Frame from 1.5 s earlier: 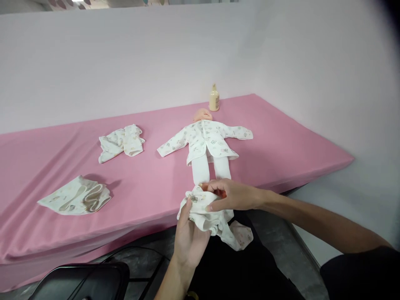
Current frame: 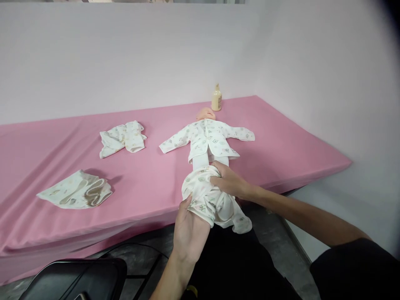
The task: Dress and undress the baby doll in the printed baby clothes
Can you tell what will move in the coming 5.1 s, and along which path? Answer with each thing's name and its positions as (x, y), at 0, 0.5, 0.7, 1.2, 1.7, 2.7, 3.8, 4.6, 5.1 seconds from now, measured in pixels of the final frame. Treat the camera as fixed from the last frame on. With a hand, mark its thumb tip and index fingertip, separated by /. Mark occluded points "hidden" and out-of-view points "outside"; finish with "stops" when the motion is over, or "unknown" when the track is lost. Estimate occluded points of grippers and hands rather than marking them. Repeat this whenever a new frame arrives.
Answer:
white printed baby pants: (212, 198) (212, 201) (211, 199) (210, 194) (208, 190) (221, 195) (220, 202) (217, 205) (217, 206)
left hand: (194, 192)/(199, 175) (201, 187)/(202, 173) (200, 186)/(205, 175) (195, 194)/(197, 179) (195, 208)/(193, 208) (231, 179)/(213, 171) (218, 183)/(219, 180) (212, 186)/(213, 180) (218, 187)/(214, 183)
right hand: (212, 180)/(212, 176) (205, 197)/(201, 180) (218, 205)/(206, 193) (211, 173)/(210, 174) (213, 175)/(212, 164) (254, 212)/(262, 218) (226, 201)/(236, 199) (224, 208)/(225, 207) (224, 207)/(225, 217)

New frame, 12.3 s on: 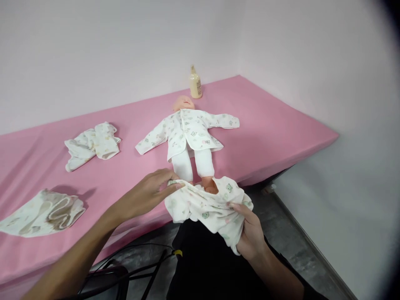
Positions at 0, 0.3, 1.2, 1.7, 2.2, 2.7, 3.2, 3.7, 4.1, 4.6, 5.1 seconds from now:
white printed baby pants: (209, 208) (208, 204) (211, 219) (213, 212) (218, 203) (218, 197) (224, 192) (223, 191) (211, 190) stops
left hand: (181, 184)/(178, 187) (185, 171)/(180, 175) (205, 171)/(207, 166) (210, 180)/(219, 177) (212, 175)/(218, 176) (216, 170)/(215, 174) (227, 197)/(222, 175) (219, 192)/(223, 171) (200, 167)/(202, 155) (196, 157)/(199, 149) (211, 183)/(213, 156)
right hand: (229, 201)/(224, 185) (231, 195)/(225, 185) (232, 214)/(223, 202) (233, 199)/(230, 187) (238, 189)/(235, 176) (224, 188)/(228, 171) (233, 173)/(221, 168) (232, 172)/(222, 169) (233, 175)/(218, 170) (233, 187)/(223, 174) (234, 180)/(221, 171)

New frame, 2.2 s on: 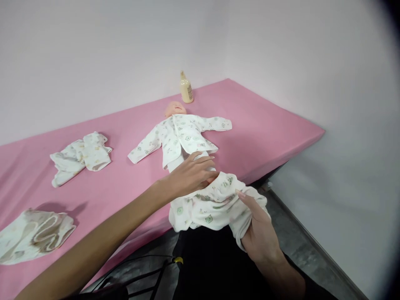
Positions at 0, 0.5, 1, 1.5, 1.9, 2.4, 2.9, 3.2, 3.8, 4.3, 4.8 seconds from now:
white printed baby pants: (216, 207) (215, 201) (221, 195) (220, 195) (208, 194) (206, 190) (209, 191) (205, 190) (201, 195) (200, 190) (196, 188)
left hand: (208, 179)/(214, 179) (212, 174)/(211, 178) (224, 200)/(218, 178) (217, 196)/(219, 174) (196, 172)/(197, 160) (191, 162)/(193, 154) (208, 187)/(208, 160) (195, 171)/(198, 152) (175, 202)/(170, 179) (159, 172)/(153, 172) (183, 195)/(163, 183)
right hand: (235, 191)/(230, 178) (221, 191)/(223, 174) (229, 175)/(217, 171) (228, 174)/(217, 172) (229, 177)/(213, 173) (230, 189)/(219, 178) (230, 183)/(216, 175) (231, 185)/(216, 178) (223, 183)/(222, 166) (185, 157)/(186, 159) (182, 155)/(181, 155)

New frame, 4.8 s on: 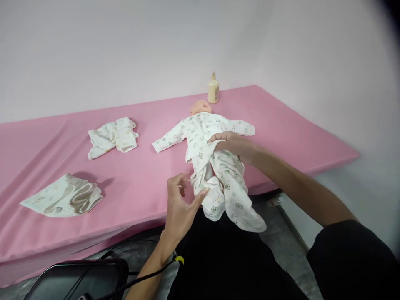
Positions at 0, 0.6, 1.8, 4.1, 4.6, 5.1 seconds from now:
white printed baby pants: (222, 183) (224, 184) (219, 182) (220, 181) (218, 174) (218, 178)
left hand: (204, 189)/(187, 173) (195, 162)/(192, 165) (182, 149)/(183, 152) unknown

